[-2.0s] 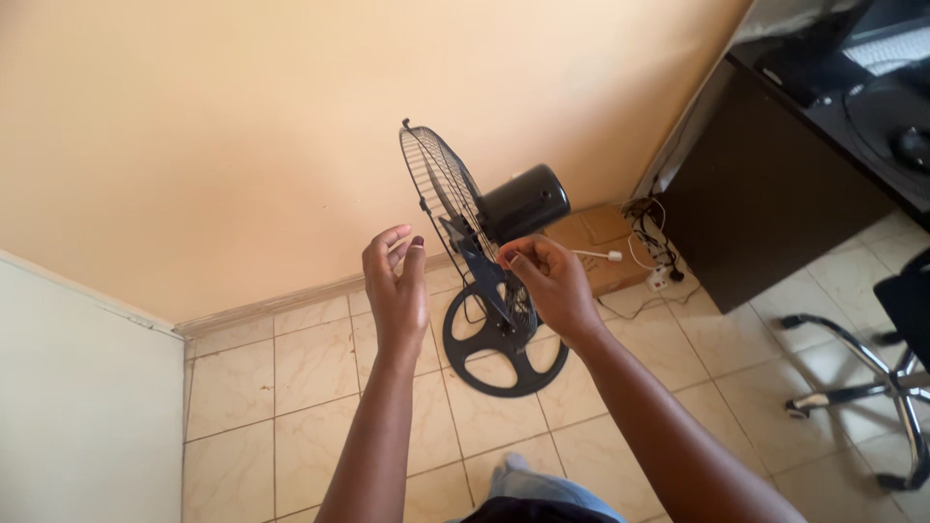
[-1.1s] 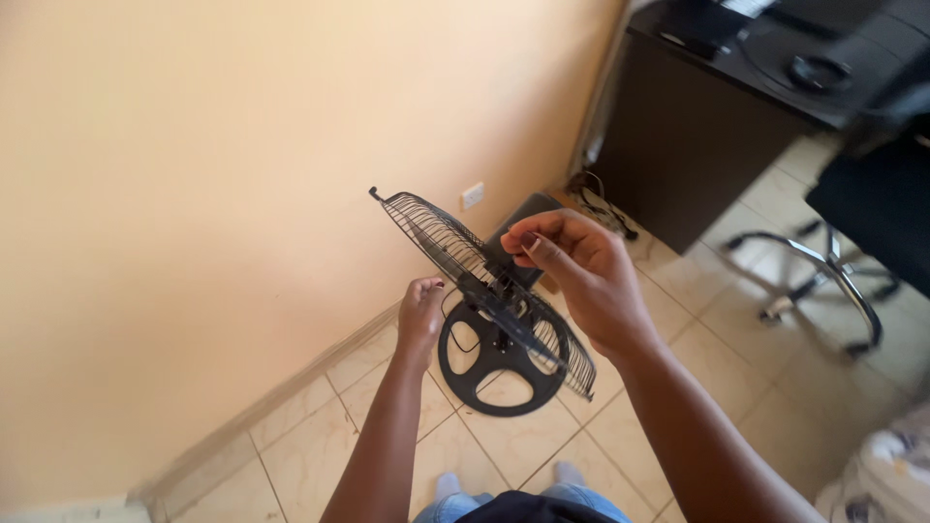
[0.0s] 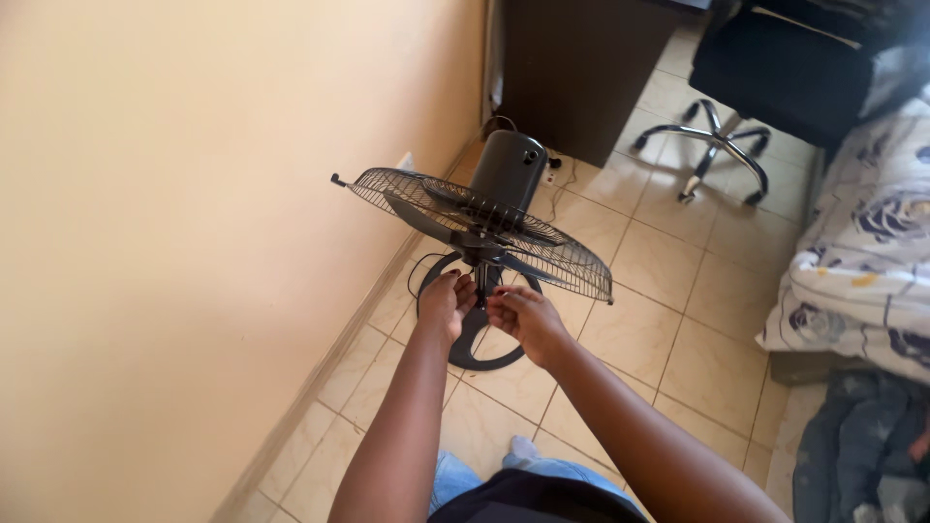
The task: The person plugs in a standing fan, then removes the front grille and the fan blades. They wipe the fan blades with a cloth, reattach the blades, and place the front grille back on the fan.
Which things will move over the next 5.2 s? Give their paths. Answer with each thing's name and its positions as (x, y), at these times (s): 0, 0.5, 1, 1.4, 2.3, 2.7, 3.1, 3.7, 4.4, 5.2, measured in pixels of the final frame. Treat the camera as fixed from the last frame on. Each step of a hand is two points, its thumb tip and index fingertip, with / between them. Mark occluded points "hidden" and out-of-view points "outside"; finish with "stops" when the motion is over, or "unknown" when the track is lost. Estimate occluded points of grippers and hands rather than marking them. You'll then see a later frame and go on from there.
black fan blades: (474, 247) (474, 247) (474, 247) (474, 247) (474, 247) (474, 247) (492, 241) (495, 242) stops
small blade retaining nut: (493, 295) (499, 265) hidden hidden hidden hidden hidden hidden hidden hidden
left hand: (452, 274)/(460, 270) (474, 269)/(480, 259) (478, 266)/(488, 257) (474, 262)/(486, 258) (480, 258)/(487, 257) (475, 252)/(461, 246) (467, 229)/(471, 220) (471, 231)/(477, 223) stops
right hand: (506, 293)/(497, 291) (498, 276)/(498, 269) (497, 268)/(498, 263) (498, 269)/(493, 266) (491, 266)/(490, 265) (489, 261)/(487, 263) (487, 255)/(486, 258) (487, 253)/(486, 261) (486, 255)/(484, 262) (480, 253)/(478, 268)

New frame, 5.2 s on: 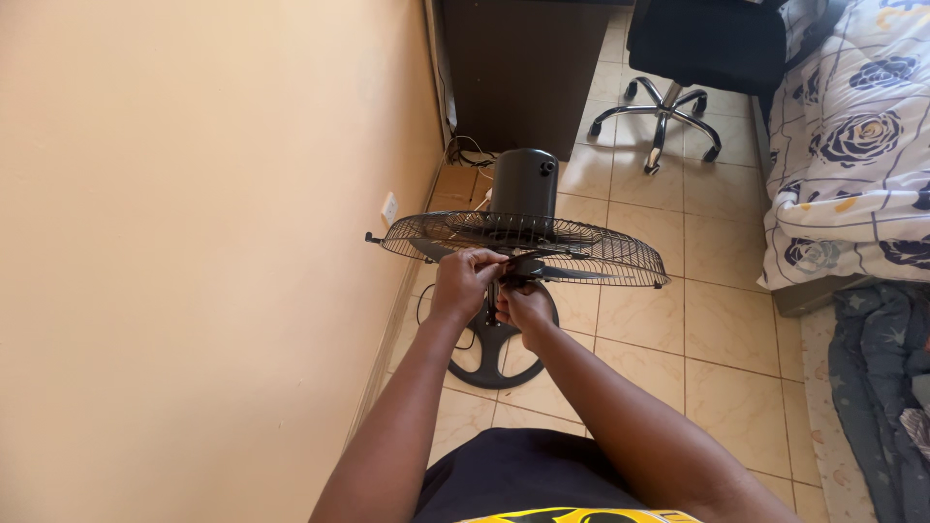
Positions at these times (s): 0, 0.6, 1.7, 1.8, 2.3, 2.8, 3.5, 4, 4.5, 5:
left hand: (500, 264)/(504, 256) (499, 267)/(503, 259) (501, 271)/(506, 262) (502, 270)/(506, 262) (498, 273)/(503, 265) (495, 273)/(498, 264) (492, 272)/(496, 266) (482, 271)/(480, 275) (491, 273)/(494, 267) (480, 273)/(481, 269)
right hand: (500, 282)/(501, 298) (511, 285)/(504, 290) (501, 286)/(503, 296) (502, 286)/(502, 297) (507, 288)/(505, 296) (513, 290)/(508, 291) (520, 292)/(513, 292) (522, 291)/(512, 294) (503, 291)/(507, 292) (506, 293)/(510, 295)

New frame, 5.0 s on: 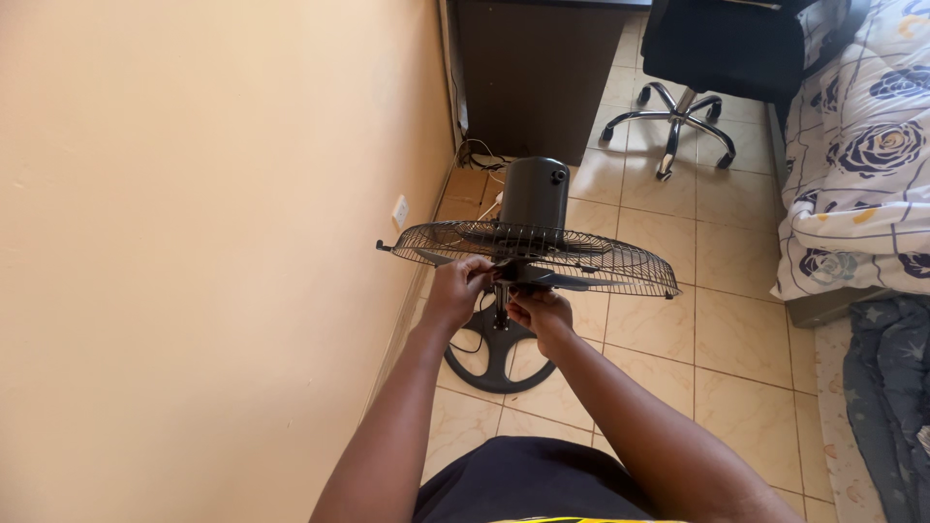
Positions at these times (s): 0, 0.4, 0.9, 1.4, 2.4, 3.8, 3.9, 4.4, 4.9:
left hand: (492, 273)/(493, 270) (480, 272)/(483, 264) (514, 305)/(517, 289) (519, 282)/(517, 264) (552, 264)/(554, 257) (473, 258)/(465, 251) (472, 260)/(463, 251) (488, 273)/(467, 233) (530, 279)/(534, 263)

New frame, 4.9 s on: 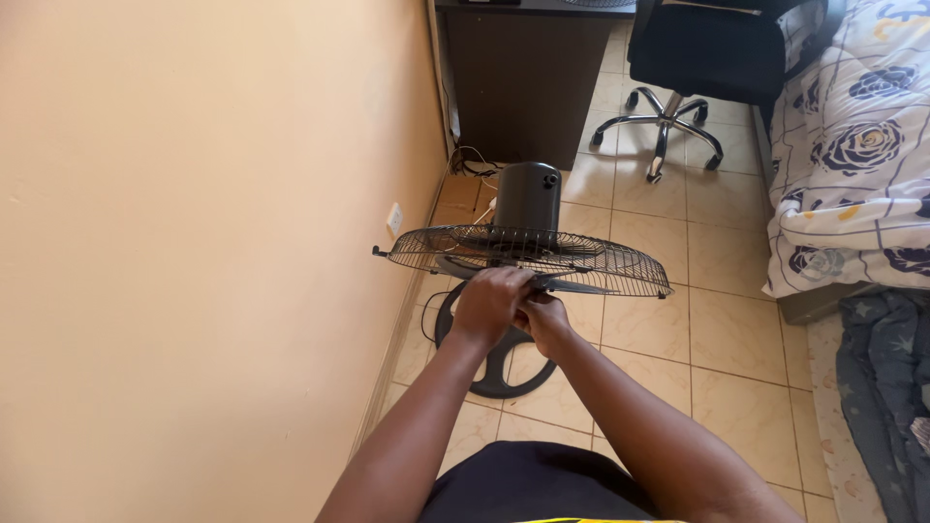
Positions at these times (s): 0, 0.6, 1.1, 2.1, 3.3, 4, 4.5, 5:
left hand: (523, 288)/(527, 272) (496, 278)/(508, 271) (515, 301)/(506, 304) (508, 279)/(520, 265) (530, 294)/(537, 274) (489, 282)/(479, 292) (552, 291)/(556, 267) (521, 286)/(531, 268)

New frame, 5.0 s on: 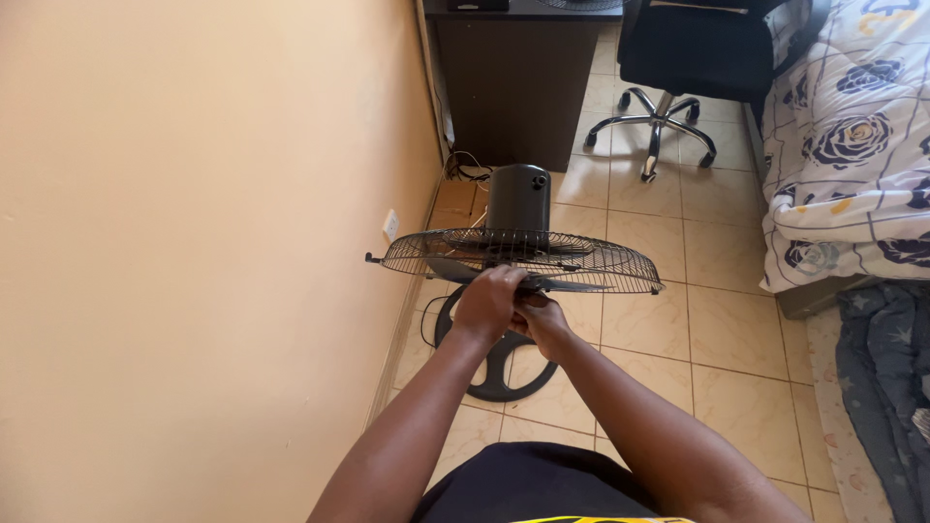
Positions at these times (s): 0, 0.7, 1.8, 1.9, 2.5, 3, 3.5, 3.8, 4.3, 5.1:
left hand: (512, 290)/(521, 272) (475, 293)/(467, 285) (508, 287)/(516, 271) (505, 283)/(515, 272) (506, 288)/(513, 273) (502, 288)/(512, 275) (496, 286)/(510, 276) (497, 288)/(509, 276) (483, 282)/(494, 276) (537, 301)/(541, 277)

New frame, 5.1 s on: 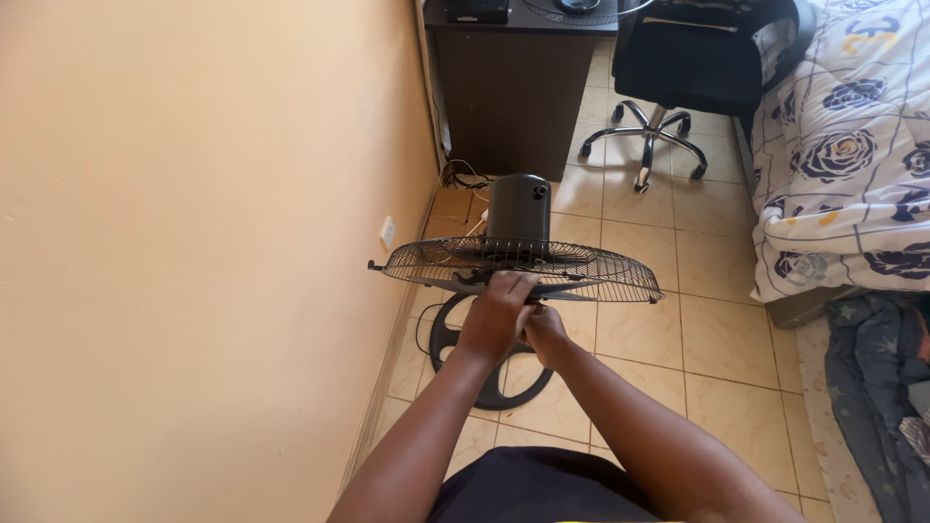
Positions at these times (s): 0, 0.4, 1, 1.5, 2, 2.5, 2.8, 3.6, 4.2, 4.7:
left hand: (530, 306)/(534, 282) (516, 302)/(527, 281) (470, 294)/(473, 295) (530, 304)/(532, 295) (512, 301)/(521, 284) (491, 295)/(502, 283) (477, 295)/(484, 282) (509, 310)/(518, 285) (496, 302)/(493, 279) (485, 311)/(466, 310)

